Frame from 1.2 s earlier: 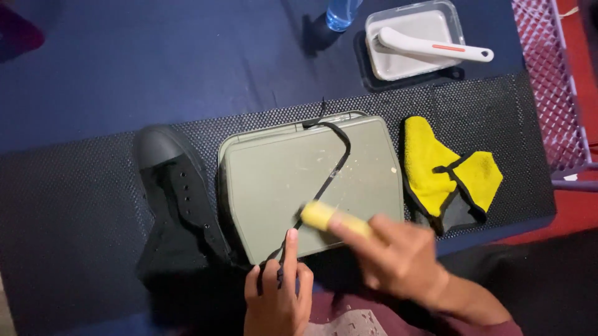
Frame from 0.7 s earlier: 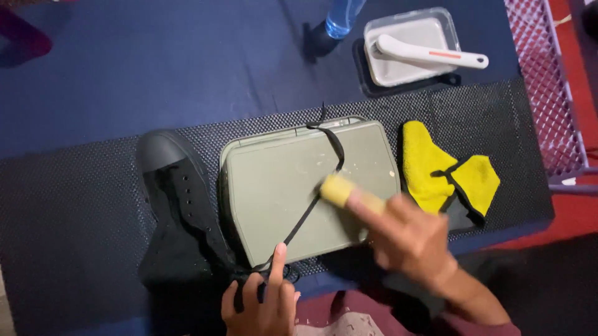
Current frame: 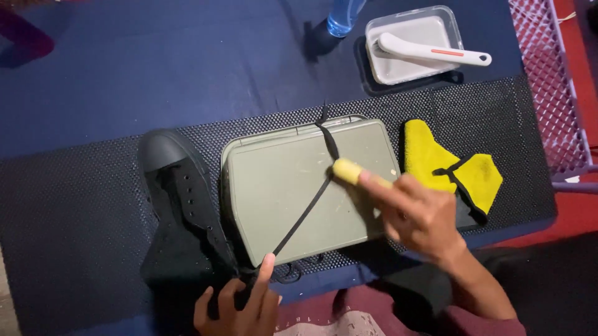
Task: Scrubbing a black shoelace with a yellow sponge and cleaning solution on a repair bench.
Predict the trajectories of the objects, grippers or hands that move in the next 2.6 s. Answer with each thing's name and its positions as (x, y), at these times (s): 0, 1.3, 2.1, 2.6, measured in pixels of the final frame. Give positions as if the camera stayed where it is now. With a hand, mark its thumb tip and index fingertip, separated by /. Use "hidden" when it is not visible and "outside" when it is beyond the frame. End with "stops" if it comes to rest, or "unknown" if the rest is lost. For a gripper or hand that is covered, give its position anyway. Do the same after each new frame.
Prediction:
yellow scrubbing brush: (364, 179) (365, 182) (370, 172) (375, 167)
black shoelace: (306, 211) (318, 195) stops
left hand: (263, 286)/(265, 309) (337, 272)/(305, 238) (331, 276)/(301, 242) (324, 280)/(301, 243)
right hand: (388, 195)/(367, 179) (381, 201)/(367, 184) (389, 186)/(371, 170) (391, 180)/(377, 163)

